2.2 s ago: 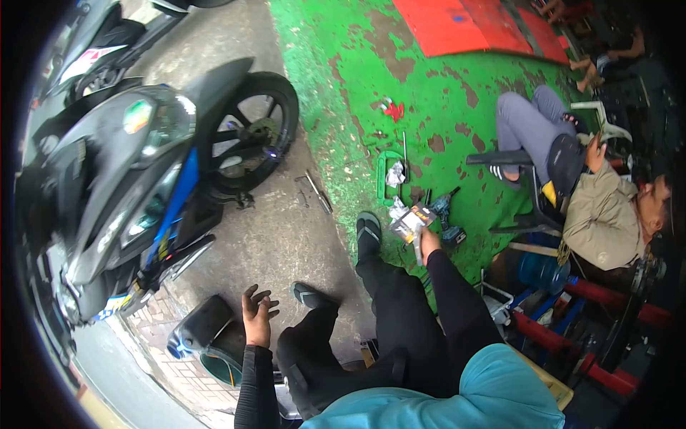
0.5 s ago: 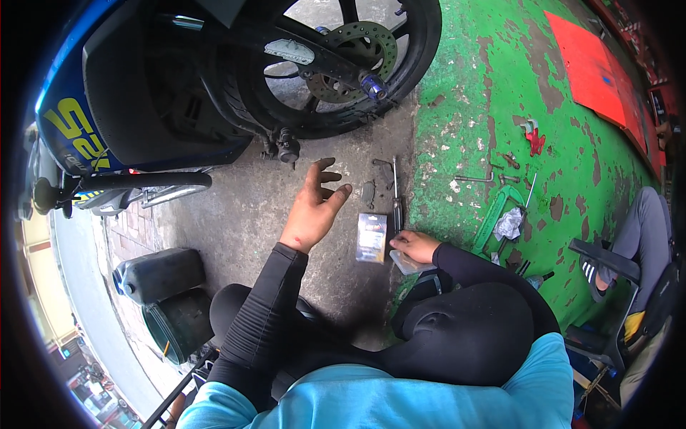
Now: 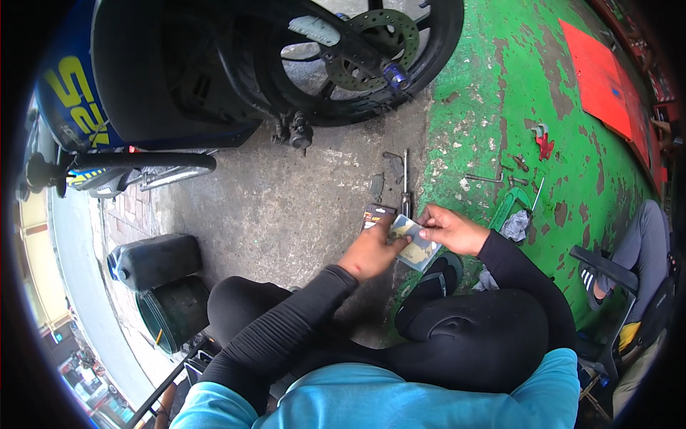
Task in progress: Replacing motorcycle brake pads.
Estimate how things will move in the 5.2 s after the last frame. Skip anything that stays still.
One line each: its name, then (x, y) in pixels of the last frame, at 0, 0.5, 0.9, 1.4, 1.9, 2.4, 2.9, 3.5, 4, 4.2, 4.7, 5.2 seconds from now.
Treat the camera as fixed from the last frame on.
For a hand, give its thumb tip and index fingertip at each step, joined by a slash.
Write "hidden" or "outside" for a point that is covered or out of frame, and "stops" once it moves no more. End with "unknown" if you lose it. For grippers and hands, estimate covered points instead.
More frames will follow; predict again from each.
clear plastic blister case: (415, 242) (413, 265) (409, 266) (397, 256) (374, 260) (379, 257) (376, 254) (380, 235) (386, 232) (387, 232) (378, 239) (356, 228)
left hand: (407, 240)/(396, 221) (408, 262)/(402, 248) (403, 263)/(399, 247) (403, 261)/(398, 261) (374, 268)/(358, 251) (379, 266)/(363, 246) (375, 265)/(363, 246) (389, 257)/(376, 209) (398, 257)/(381, 208) (393, 257)/(374, 207) (390, 262)/(362, 219) (359, 210)/(339, 206)
right hand: (421, 236)/(421, 228) (425, 263)/(428, 257) (421, 267)/(424, 261) (415, 251)/(414, 244) (396, 205)/(396, 188) (406, 212)/(408, 198) (404, 207)/(405, 197) (400, 232)/(389, 225) (404, 242)/(392, 226) (405, 245)/(391, 231) (392, 248)/(383, 227) (402, 207)/(417, 196)

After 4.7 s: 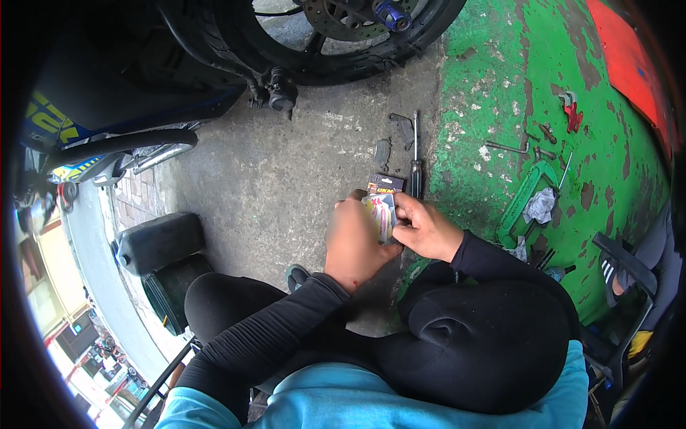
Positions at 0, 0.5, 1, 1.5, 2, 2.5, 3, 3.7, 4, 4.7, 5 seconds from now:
clear plastic blister case: (379, 217) (351, 205) (338, 170) (348, 161) (354, 164) (334, 164) (344, 157) (347, 172) (328, 200) (330, 218) (336, 217)
black-handled screwdriver: (416, 159) (416, 151) (432, 170) (419, 190) (411, 192) (403, 190) (404, 185) (412, 181) (404, 191) (399, 204) (394, 205)
small yellow brake pad: hidden hidden hidden hidden hidden hidden (363, 159) (378, 200) stops
left hand: (393, 243)/(360, 193) (354, 183)/(334, 178) (322, 149)/(308, 149) (331, 137)/(321, 140) (340, 142)/(322, 144) (343, 146)/(316, 151) (322, 144)/(309, 143) (362, 174)/(338, 147) (336, 197)/(307, 186) (343, 209)/(309, 188) (349, 212)/(321, 188)
right hand: (395, 227)/(386, 203) (410, 178)/(427, 166) (437, 205)/(443, 183) (436, 224)/(421, 179) (438, 225)/(418, 185) (427, 225)/(409, 182) (430, 219)/(412, 177) (428, 202)/(430, 183) (408, 206)/(417, 184) (409, 210)/(420, 193) (411, 222)/(421, 210)

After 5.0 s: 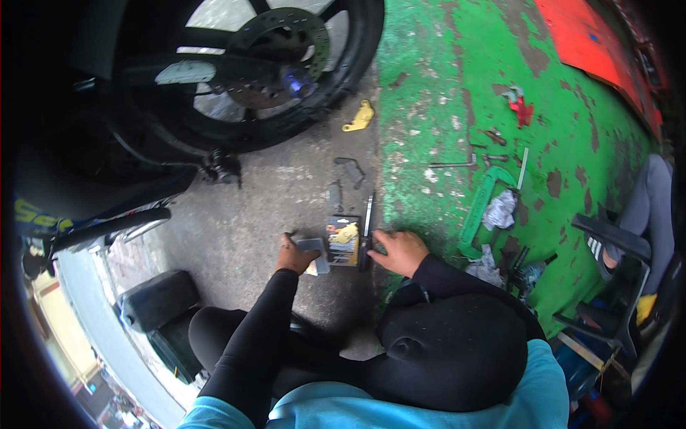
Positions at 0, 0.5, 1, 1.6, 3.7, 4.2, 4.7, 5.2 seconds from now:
left hand: (319, 252)/(291, 234) (303, 256)/(284, 237) (249, 310)/(222, 273) unknown
right hand: (373, 253)/(381, 240) (378, 243)/(388, 237) (491, 309)/(489, 308) (614, 285)/(603, 292) (635, 54)/(635, 56) unknown

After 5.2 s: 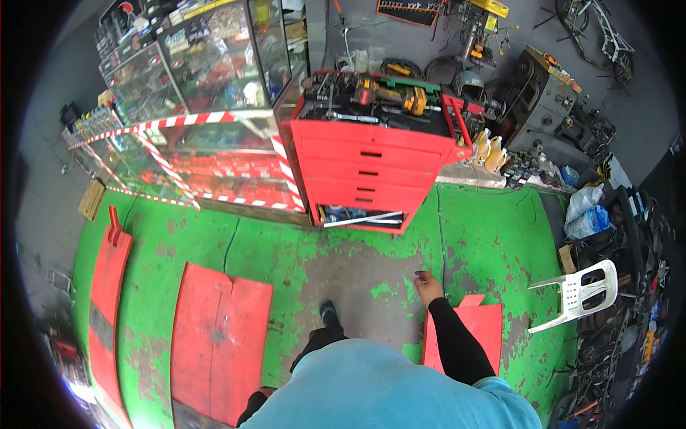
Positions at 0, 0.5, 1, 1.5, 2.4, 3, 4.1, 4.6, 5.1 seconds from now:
left hand: (277, 383)/(276, 378) (269, 217)/(265, 204) (426, 117)/(420, 105) (376, 72)/(358, 57) (433, 127)/(422, 113) (330, 336)/(314, 328) (480, 357)/(478, 359) (473, 364)/(469, 368) (483, 374)/(478, 378)
right hand: (415, 282)/(418, 276) (429, 276)/(434, 272) (445, 255)/(444, 254) (415, 267)/(413, 267) (464, 289)/(464, 291) (425, 259)/(422, 256) (398, 250)/(402, 248) (417, 248)/(420, 246) (428, 237)/(428, 231)

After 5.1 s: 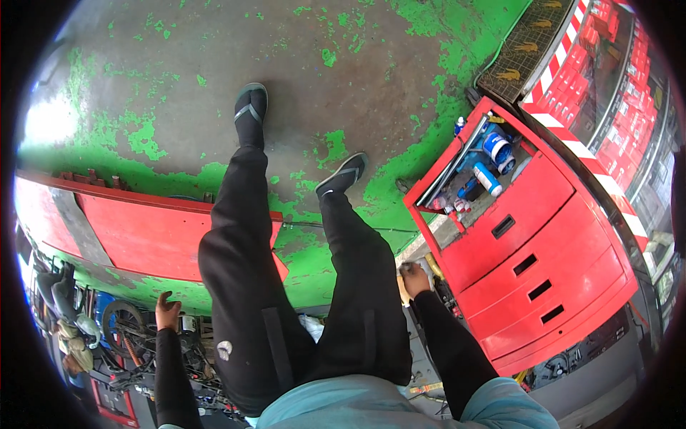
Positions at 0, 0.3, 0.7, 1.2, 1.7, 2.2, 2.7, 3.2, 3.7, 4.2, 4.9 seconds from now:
blue aerosol spray can: (460, 127) (460, 127) (454, 149) (419, 250) hidden hidden hidden hidden hidden hidden hidden
left hand: (180, 301)/(172, 288) (173, 288)/(166, 277) (246, 151)/(237, 135) (217, 308)/(204, 300) (232, 319)/(219, 306) (65, 305)/(62, 293) (118, 293)/(128, 286) unknown
right hand: (405, 267)/(409, 263) (437, 151)/(443, 144) (457, 112)/(469, 102) (425, 114)/(427, 112) outside unknown

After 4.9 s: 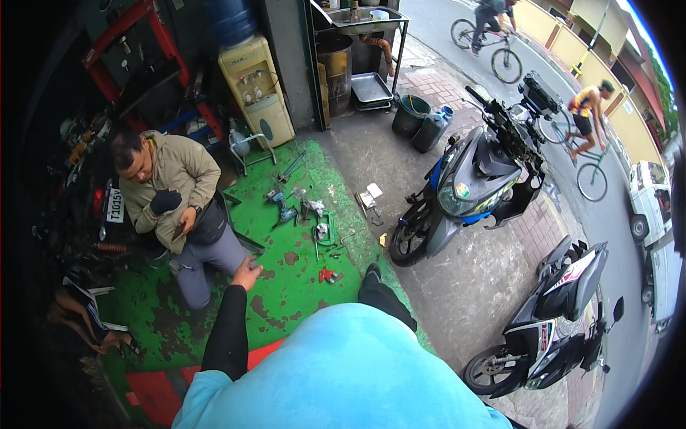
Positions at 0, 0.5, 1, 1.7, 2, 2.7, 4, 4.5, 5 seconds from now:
blue aerosol spray can: (434, 294) (440, 174) (389, 230) (345, 180) (304, 157) (304, 156) (390, 206) stops
black brake caliper: hidden hidden hidden (425, 181) (425, 181) (425, 181) (402, 200) stops
black scooter handlebar: (508, 129) (508, 129) (508, 129) (514, 135) (517, 152) (522, 143) hidden hidden hidden
left hand: (262, 270)/(256, 259) (279, 247)/(275, 246) (296, 100)/(294, 100) (471, 103)/(484, 99) (476, 110)/(486, 110) (472, 91)/(480, 93) (412, 202)/(413, 204) stops
right hand: (416, 365)/(431, 356) (433, 169)/(444, 155) (390, 217)/(406, 220) (356, 176)/(360, 192) (315, 160)/(311, 175) (313, 161)/(308, 175) (389, 205)/(397, 208) stops

